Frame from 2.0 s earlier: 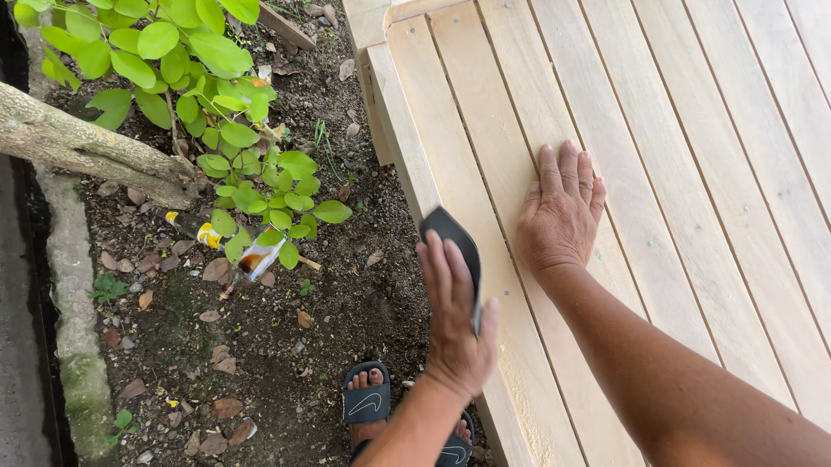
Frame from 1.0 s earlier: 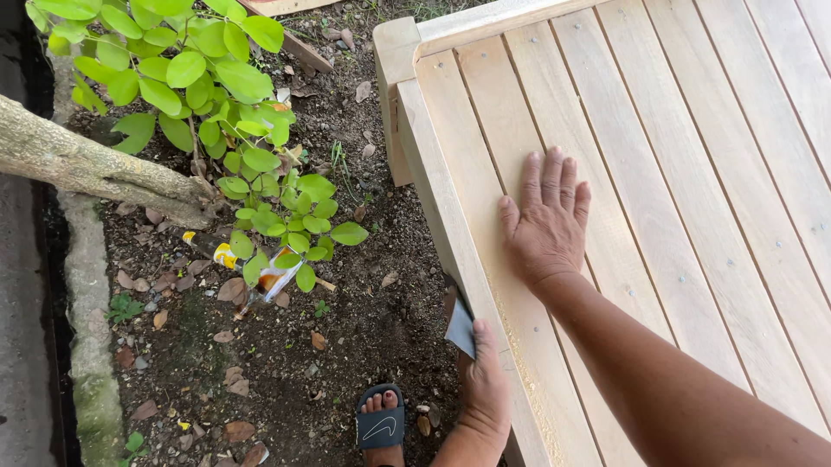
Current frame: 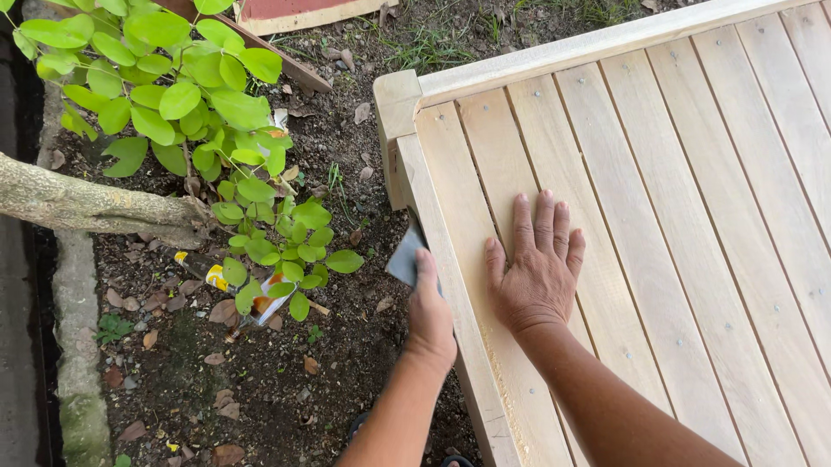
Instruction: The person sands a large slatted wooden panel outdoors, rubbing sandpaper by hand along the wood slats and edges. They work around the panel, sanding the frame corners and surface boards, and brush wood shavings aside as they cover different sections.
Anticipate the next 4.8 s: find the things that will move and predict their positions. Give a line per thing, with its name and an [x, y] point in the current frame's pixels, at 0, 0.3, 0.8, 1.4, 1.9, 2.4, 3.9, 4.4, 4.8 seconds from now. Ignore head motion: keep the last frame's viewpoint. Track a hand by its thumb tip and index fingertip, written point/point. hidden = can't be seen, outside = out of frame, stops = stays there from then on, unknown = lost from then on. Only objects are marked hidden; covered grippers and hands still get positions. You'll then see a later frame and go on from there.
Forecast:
dark gray sandpaper sheet: [409, 257] [392, 212] [376, 187] [375, 179] [377, 189] [395, 232] [421, 219] [446, 276] [421, 240]
left hand: [419, 251]/[449, 243] [398, 198]/[434, 205] [388, 172]/[424, 169] [399, 162]/[430, 163] [396, 177]/[423, 180] [406, 223]/[439, 223] [448, 219]/[403, 190] [486, 294]/[428, 254] [478, 266]/[428, 216]

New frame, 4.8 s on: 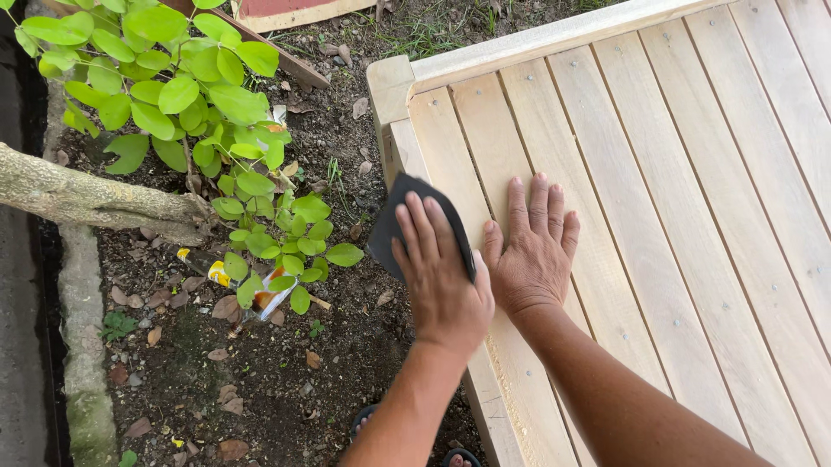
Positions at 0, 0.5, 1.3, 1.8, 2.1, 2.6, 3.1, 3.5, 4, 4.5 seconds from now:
dark gray sandpaper sheet: [418, 228] [411, 157] [429, 334] [410, 276] [392, 236] [403, 265] [415, 296] [425, 321] [427, 319] [441, 320]
left hand: [475, 254]/[425, 204] [461, 200]/[427, 139] [442, 317]/[474, 307] [421, 269]/[459, 265] [412, 223]/[452, 222] [459, 384]/[500, 379] [465, 402]/[503, 392] [444, 317]/[473, 305] [447, 310]/[482, 305] [458, 323]/[482, 316]
right hand: [490, 222]/[521, 178] [491, 223]/[519, 179] [491, 229]/[523, 183] [489, 230]/[521, 185] [489, 229]/[521, 184] [496, 223]/[513, 179] [543, 346]/[566, 302] [555, 383]/[584, 340] [560, 379]/[589, 336] [561, 378]/[591, 335]

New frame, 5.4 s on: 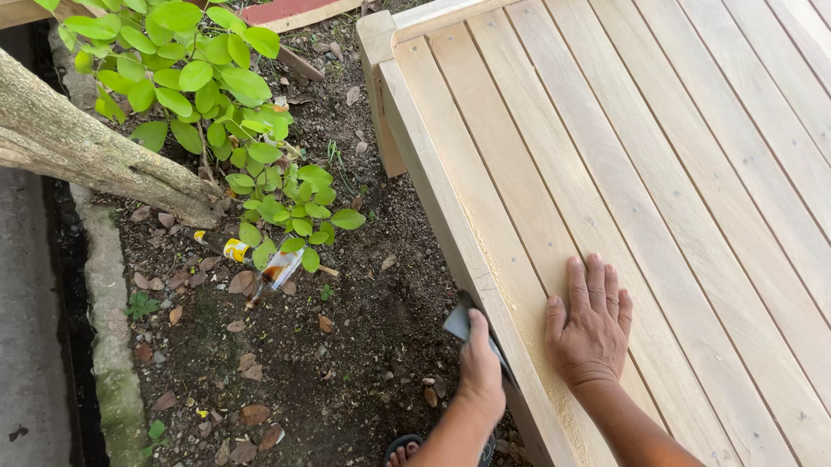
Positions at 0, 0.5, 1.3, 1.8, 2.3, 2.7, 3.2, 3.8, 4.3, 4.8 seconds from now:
dark gray sandpaper sheet: [465, 324] [459, 313] [438, 202] [439, 192] [459, 224] [550, 402] [524, 383] [547, 432] [487, 327] [533, 429]
left hand: [473, 309]/[499, 320] [469, 304]/[497, 303] [481, 244]/[463, 184] [474, 228]/[474, 179] [485, 264]/[498, 211] outside/[599, 392] [551, 442]/[567, 367] outside/[585, 420] [515, 376]/[516, 313] outside/[569, 436]
right hand: [554, 297]/[577, 257] [555, 300]/[577, 259] [550, 299]/[573, 260] [564, 299]/[574, 260] [589, 332]/[591, 294] [626, 391]/[645, 354] [624, 384]/[639, 347] [652, 450]/[668, 410] [647, 440]/[660, 403] [639, 439]/[656, 400]

